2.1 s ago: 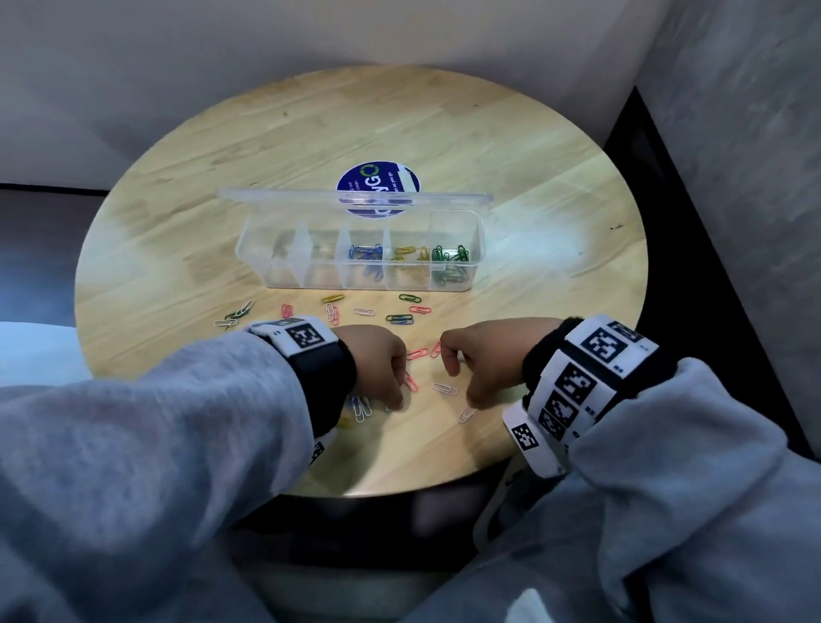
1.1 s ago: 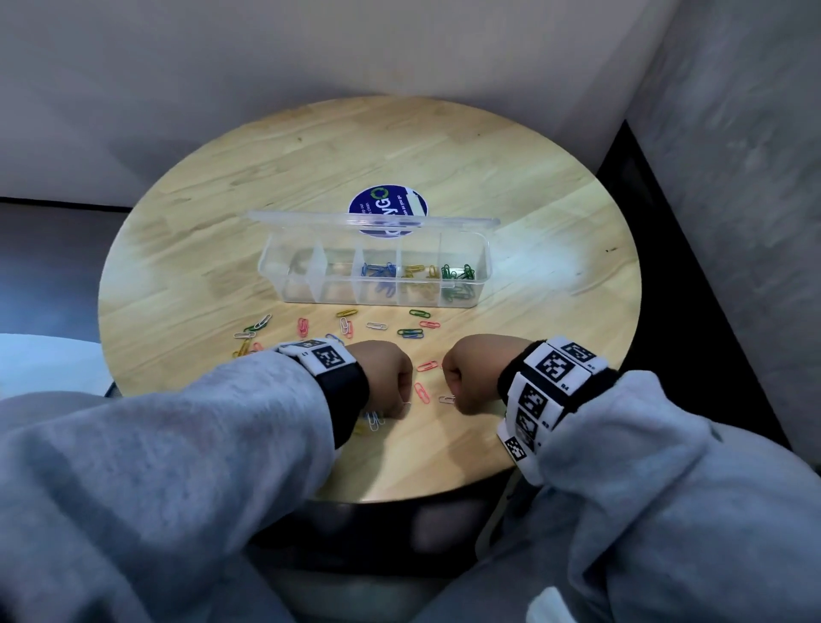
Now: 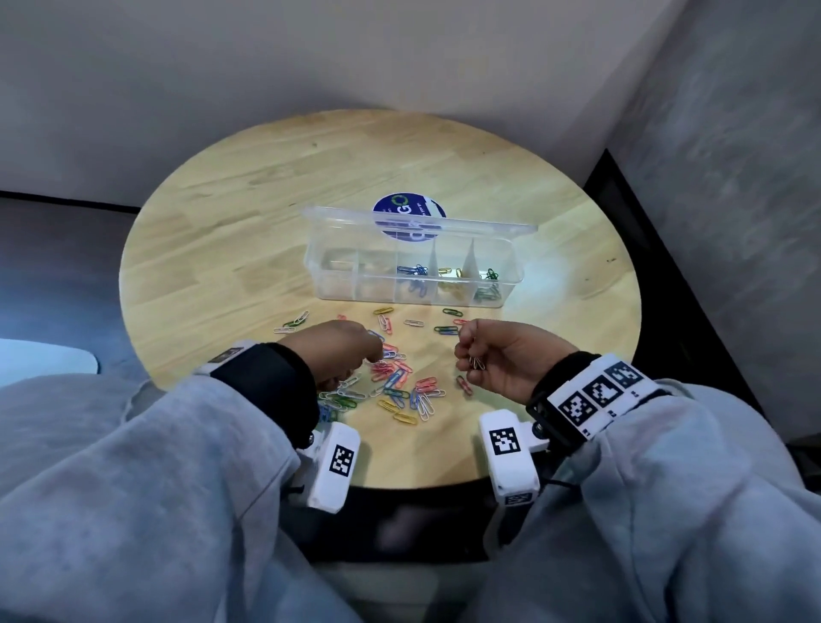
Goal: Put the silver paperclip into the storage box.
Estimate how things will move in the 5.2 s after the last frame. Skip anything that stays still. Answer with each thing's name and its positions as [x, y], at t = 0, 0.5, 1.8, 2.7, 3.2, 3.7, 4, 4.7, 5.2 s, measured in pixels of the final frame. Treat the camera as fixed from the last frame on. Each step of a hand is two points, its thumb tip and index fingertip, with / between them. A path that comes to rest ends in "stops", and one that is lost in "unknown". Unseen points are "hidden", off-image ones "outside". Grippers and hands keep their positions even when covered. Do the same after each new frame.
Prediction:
bunch of silver paperclips: hidden hidden hidden hidden hidden hidden hidden [349, 327] [338, 305]
bunch of silver paperclips: [477, 364] hidden hidden hidden hidden hidden hidden [442, 342] [459, 329]
left hand: [378, 354]/[370, 358] [380, 358]/[394, 370] [379, 357]/[374, 350] [370, 337]/[364, 342] [346, 388]/[347, 374] [356, 385]/[352, 387] [373, 375]/[366, 375] [359, 302]/[384, 305] [335, 254]/[366, 281]
right hand: [467, 353]/[468, 338] [438, 389]/[441, 385] [458, 394]/[460, 393] [435, 372]/[458, 371] [421, 411]/[441, 400] [431, 403]/[432, 393] [434, 405]/[435, 403] [449, 353]/[452, 344] [449, 325]/[452, 318]

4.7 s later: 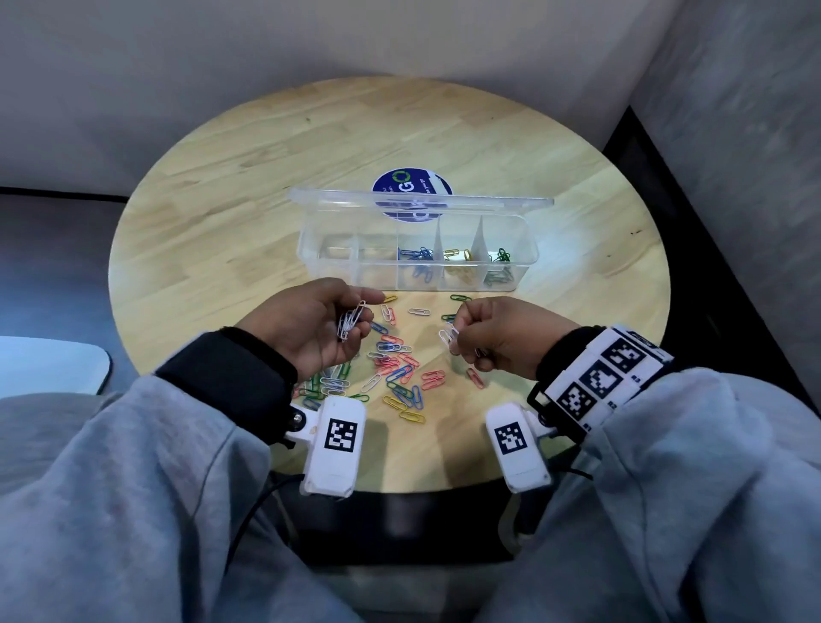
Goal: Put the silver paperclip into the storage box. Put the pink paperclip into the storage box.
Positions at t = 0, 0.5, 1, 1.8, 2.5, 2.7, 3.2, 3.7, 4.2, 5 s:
bunch of silver paperclips: [349, 321] [335, 299] [355, 247] [376, 255] stops
bunch of silver paperclips: [449, 337] [467, 322] [409, 239] hidden hidden hidden hidden hidden hidden hidden
bunch of pink paperclips: hidden hidden hidden [435, 377] hidden hidden hidden hidden [444, 295] hidden
bunch of pink paperclips: hidden hidden hidden [540, 349] [537, 345] [528, 351] [529, 334] [555, 326] hidden hidden
left hand: [357, 296]/[383, 298] [327, 244]/[362, 273] [357, 182]/[374, 215] [429, 313]/[428, 302] [438, 383]/[429, 371] [441, 384]/[429, 374] [440, 383]/[434, 373] [437, 380]/[425, 376] [438, 286]/[445, 278] [485, 378]/[491, 368]
right hand: [458, 347]/[460, 338] [456, 316]/[459, 309] [394, 233]/[391, 218] [495, 301]/[489, 294] [537, 356]/[544, 345] [533, 352]/[534, 352] [531, 339]/[529, 332] [530, 310]/[533, 313] [498, 338]/[520, 337] [501, 345]/[512, 342]

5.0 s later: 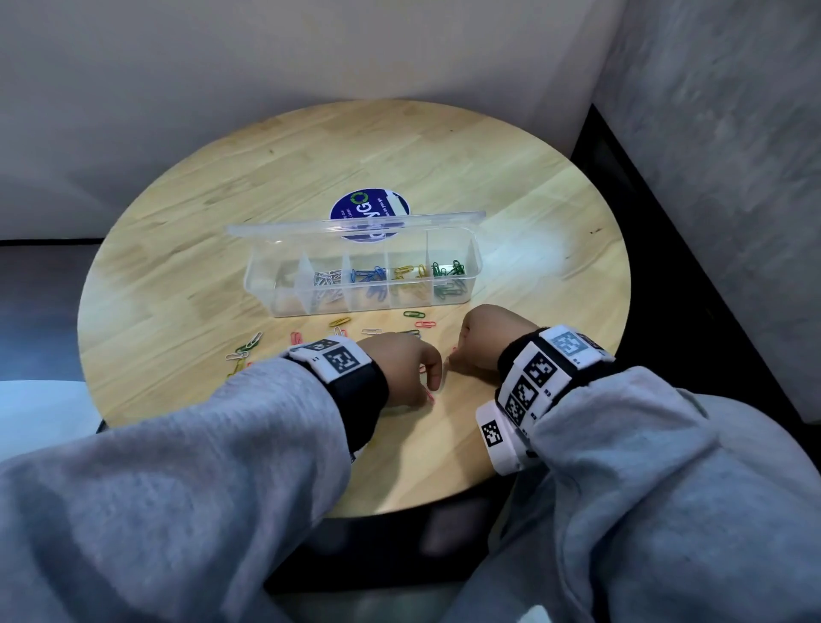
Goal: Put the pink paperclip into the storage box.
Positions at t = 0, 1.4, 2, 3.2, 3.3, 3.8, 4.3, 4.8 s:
bunch of pink paperclips: hidden hidden hidden [248, 319] [235, 303] hidden hidden hidden
bunch of pink paperclips: hidden [487, 325] hidden hidden hidden [352, 347] hidden hidden
left hand: [431, 394]/[439, 383] [427, 354]/[420, 345] [411, 368]/[406, 366] [272, 294]/[282, 295] [265, 282]/[267, 283] [222, 309]/[222, 313] [229, 361]/[243, 354] [255, 368]/[253, 357]
right hand: [454, 358]/[466, 354] [468, 309]/[460, 314] [436, 328]/[434, 326] [427, 346]/[428, 345] [406, 340]/[401, 336] [339, 325]/[336, 336] [301, 343]/[311, 339] [291, 335]/[300, 333]

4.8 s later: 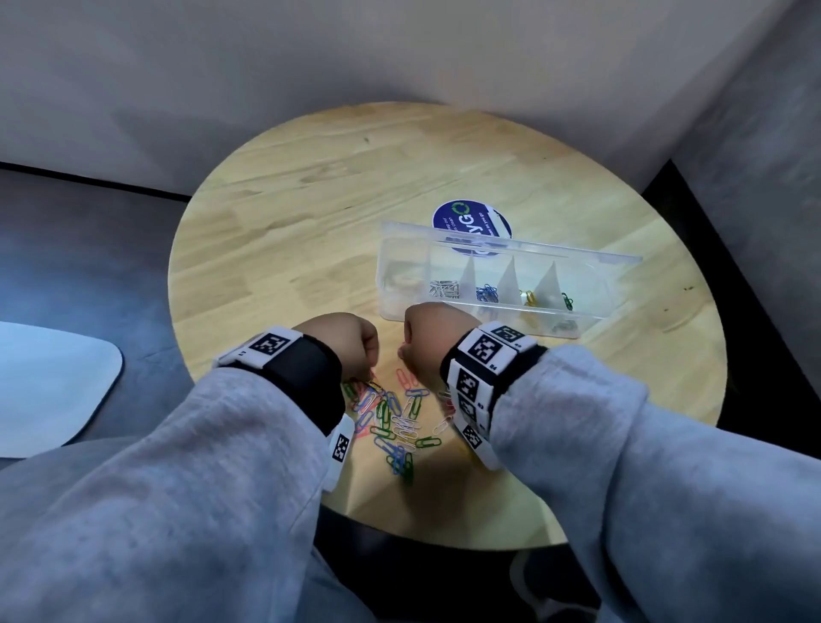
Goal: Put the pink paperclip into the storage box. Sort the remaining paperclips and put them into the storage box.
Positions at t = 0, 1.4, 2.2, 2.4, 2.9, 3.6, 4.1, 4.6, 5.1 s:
bunch of pink paperclips: hidden [373, 266] [401, 285] stops
bunch of green paperclips: hidden hidden hidden hidden hidden [481, 363] [479, 399] [473, 397] [467, 393]
left hand: [372, 372]/[374, 361] [381, 225]/[385, 234] [356, 292]/[358, 300] [341, 326]/[346, 329] [342, 378]/[356, 383] [356, 391]/[374, 379] [374, 372]/[384, 366] [379, 326]/[387, 326] [346, 338]/[356, 328]
right hand: [404, 342]/[413, 341] [416, 267]/[411, 255] [433, 296]/[429, 295] [439, 352]/[435, 352] [428, 390]/[422, 395] [465, 355]/[480, 351] [459, 393]/[454, 391] [428, 456]/[428, 438] [450, 423]/[450, 421]

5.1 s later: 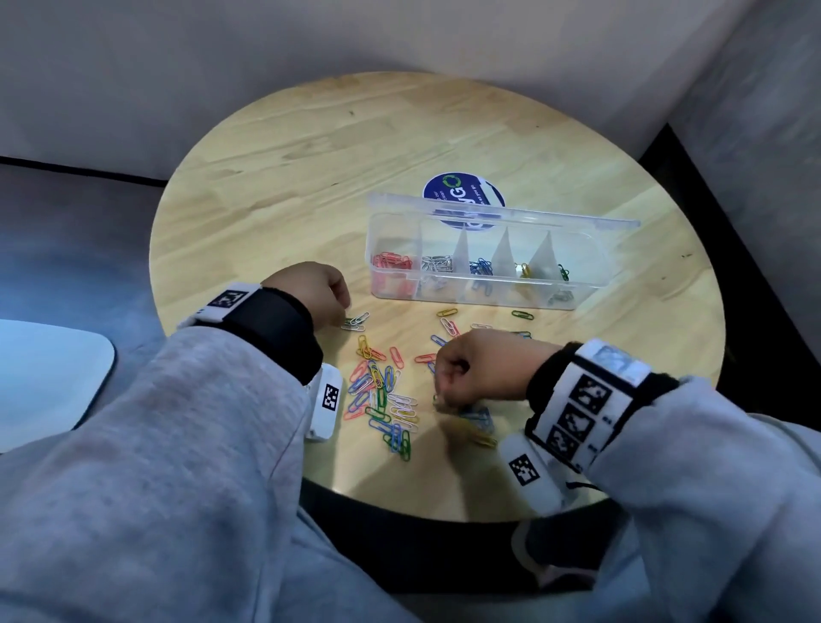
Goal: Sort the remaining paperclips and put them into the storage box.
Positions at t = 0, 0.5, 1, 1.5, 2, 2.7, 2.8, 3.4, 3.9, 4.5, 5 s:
bunch of green paperclips: [360, 312] [366, 306] [374, 299] [340, 301] hidden hidden hidden hidden hidden [331, 294] hidden
bunch of green paperclips: [463, 368] [457, 366] hidden hidden hidden hidden hidden [486, 371] [484, 371] hidden hidden
left hand: [337, 318]/[347, 307] [359, 339]/[347, 339] [379, 315]/[362, 308] [372, 296]/[383, 290] [364, 303]/[361, 301] [364, 395]/[387, 399] [365, 396]/[384, 403] [377, 405]/[395, 399] [383, 400]/[383, 398] [350, 281]/[349, 276] [393, 358]/[401, 354]
right hand: [447, 399]/[446, 397] [440, 359]/[433, 363] [427, 432]/[416, 429] [411, 444]/[402, 424] [413, 424]/[413, 409] [430, 406]/[438, 403] [440, 406]/[444, 405] [462, 370]/[474, 358] [463, 366]/[443, 360] [432, 374]/[455, 377] [482, 414]/[491, 410]

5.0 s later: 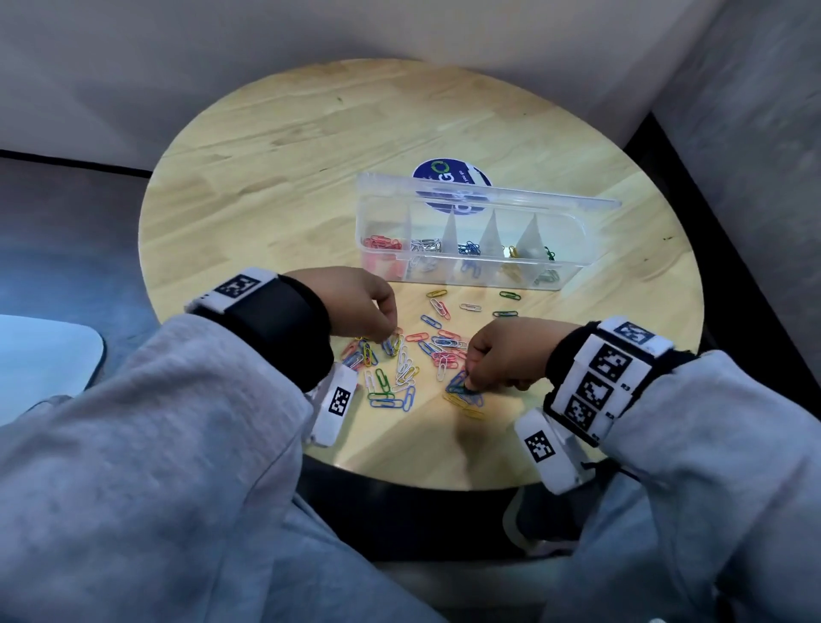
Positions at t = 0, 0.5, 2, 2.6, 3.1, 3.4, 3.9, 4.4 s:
bunch of green paperclips: hidden hidden hidden [505, 361] [513, 351] [536, 337] [562, 323] hidden
left hand: [384, 335]/[391, 331] [374, 374]/[393, 367] [394, 329]/[398, 317] [399, 372]/[393, 367] [377, 395]/[380, 386] [391, 401]/[386, 391] [424, 355]/[411, 345] [419, 372]/[415, 360]
right hand: [471, 388]/[480, 384] [497, 374]/[479, 364] [478, 378]/[483, 373] [484, 359]/[464, 358] [491, 343]/[475, 346] [518, 326]/[506, 328] [537, 310]/[544, 307] [507, 312]/[509, 301]

